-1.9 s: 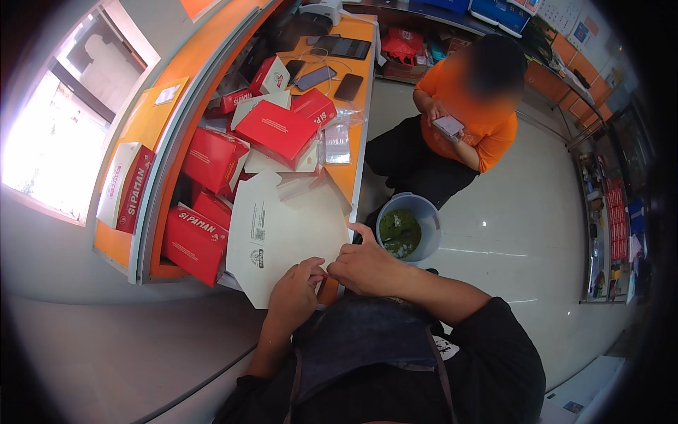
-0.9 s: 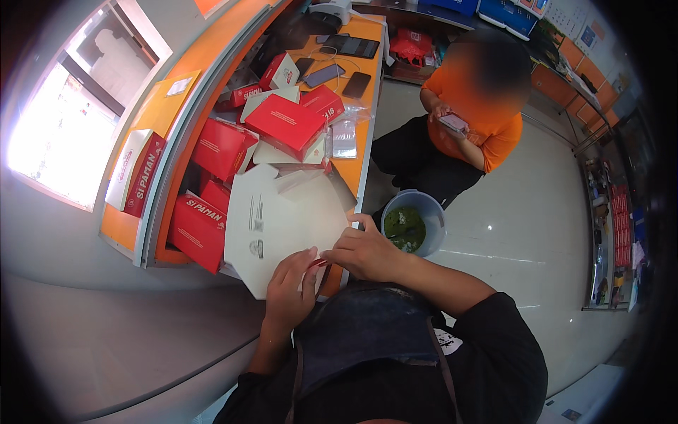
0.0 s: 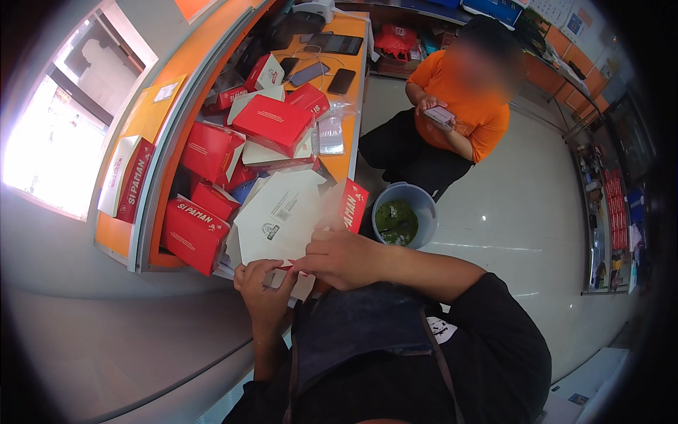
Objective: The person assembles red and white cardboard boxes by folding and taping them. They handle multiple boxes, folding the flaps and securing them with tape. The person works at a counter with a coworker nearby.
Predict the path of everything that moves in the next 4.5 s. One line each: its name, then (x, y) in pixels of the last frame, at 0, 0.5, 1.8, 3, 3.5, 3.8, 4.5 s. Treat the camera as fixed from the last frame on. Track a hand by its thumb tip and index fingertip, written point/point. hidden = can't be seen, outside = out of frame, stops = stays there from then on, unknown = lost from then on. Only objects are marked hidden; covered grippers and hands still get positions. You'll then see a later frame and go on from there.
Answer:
red and white cardboard box: (300, 225) (299, 223) (298, 270) (323, 280) (288, 233) (285, 230) (280, 232)
left hand: (294, 271)/(281, 265) (297, 272)/(291, 269) (268, 265)/(276, 251) (267, 269)/(283, 239) (239, 255)/(256, 227) (243, 249)/(259, 223) (242, 242)/(269, 215)
right hand: (316, 276)/(297, 269) (310, 280)/(298, 279) (358, 186)/(336, 194) (352, 236)/(346, 209) (334, 249)/(337, 213) (342, 268)/(342, 253) (322, 265)/(332, 249)

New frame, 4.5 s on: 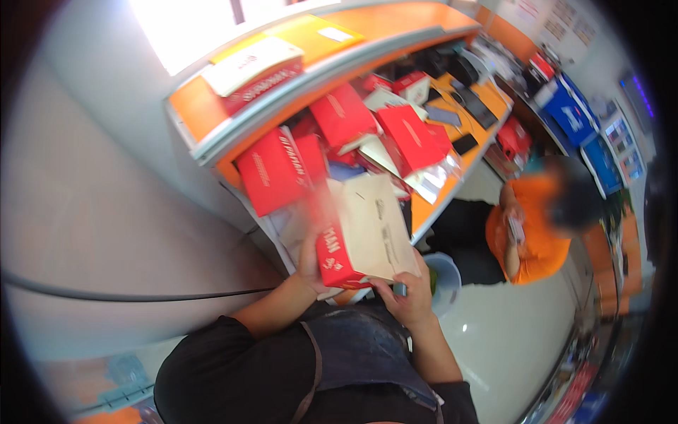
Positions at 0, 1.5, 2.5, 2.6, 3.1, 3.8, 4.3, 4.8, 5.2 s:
red and white cardboard box: (360, 233) (339, 228) (387, 241) (386, 247) (384, 249) (379, 241) (375, 256) (400, 118) (390, 104)
red and white cardboard box: (340, 212) (340, 212) (340, 212) (340, 212) (340, 212) (340, 212) (340, 212) (337, 226) (336, 225)
left hand: (323, 217)/(358, 211) (317, 212)/(341, 199) (324, 249)/(328, 235) (326, 245)/(332, 232) (351, 259)/(350, 220) (331, 243)/(345, 219) (338, 255)/(338, 223) (354, 284)/(358, 261) (349, 284)/(345, 281)
right hand: (370, 283)/(391, 278) (351, 282)/(386, 243) (439, 264)/(423, 256) (438, 265)/(422, 257) (437, 264)/(422, 251) (417, 276)/(434, 248) (405, 293)/(414, 256) (416, 164)/(404, 160) (351, 240)/(353, 225)

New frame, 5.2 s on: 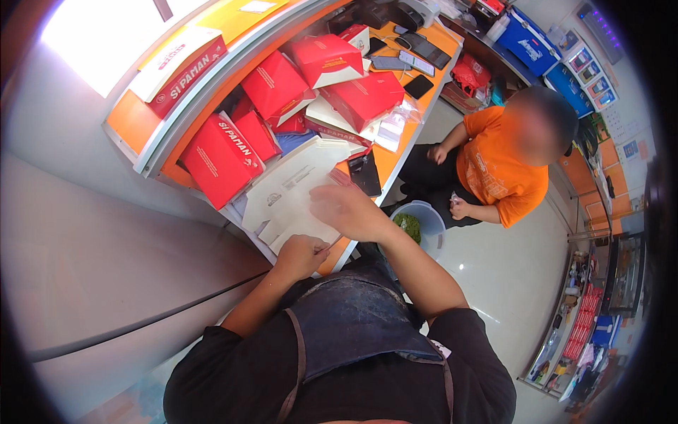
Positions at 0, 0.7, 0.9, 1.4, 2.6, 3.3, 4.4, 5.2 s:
red and white cardboard box: (300, 196) (298, 197) (310, 194) (346, 179) (312, 205) (322, 196) (326, 194) (326, 190)
left hand: (329, 253)/(324, 251) (323, 257)/(320, 254) (318, 253)/(322, 241) (325, 263)/(338, 249) (308, 261)/(320, 258) (302, 241)/(313, 241) (329, 246)/(328, 242) (333, 247)/(335, 239)
right hand: (315, 209)/(315, 193) (340, 235)/(345, 212) (358, 227)/(366, 211) (410, 203)/(414, 185) (345, 279)/(340, 275) (348, 274)/(345, 274) (347, 253)/(346, 240) (351, 254)/(342, 242)

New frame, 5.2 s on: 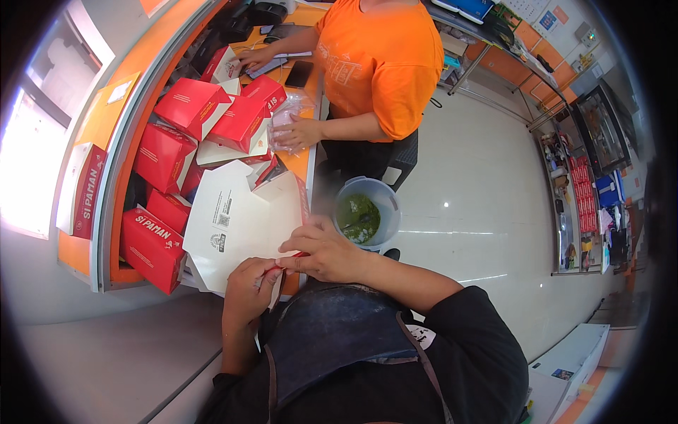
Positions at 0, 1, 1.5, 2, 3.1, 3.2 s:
red and white cardboard box: (246, 223) (258, 219) (267, 222) (264, 221) (290, 276) (288, 276)
left hand: (277, 271)/(276, 262) (263, 263)/(250, 256) (268, 266)/(269, 265) (256, 262)/(251, 256) (258, 259)/(263, 245) (258, 260)/(263, 245)
right hand: (296, 269)/(279, 263) (292, 268)/(275, 260) (286, 272)/(273, 264) (295, 261)/(281, 239) (329, 228)/(297, 224) (329, 235)/(295, 226)

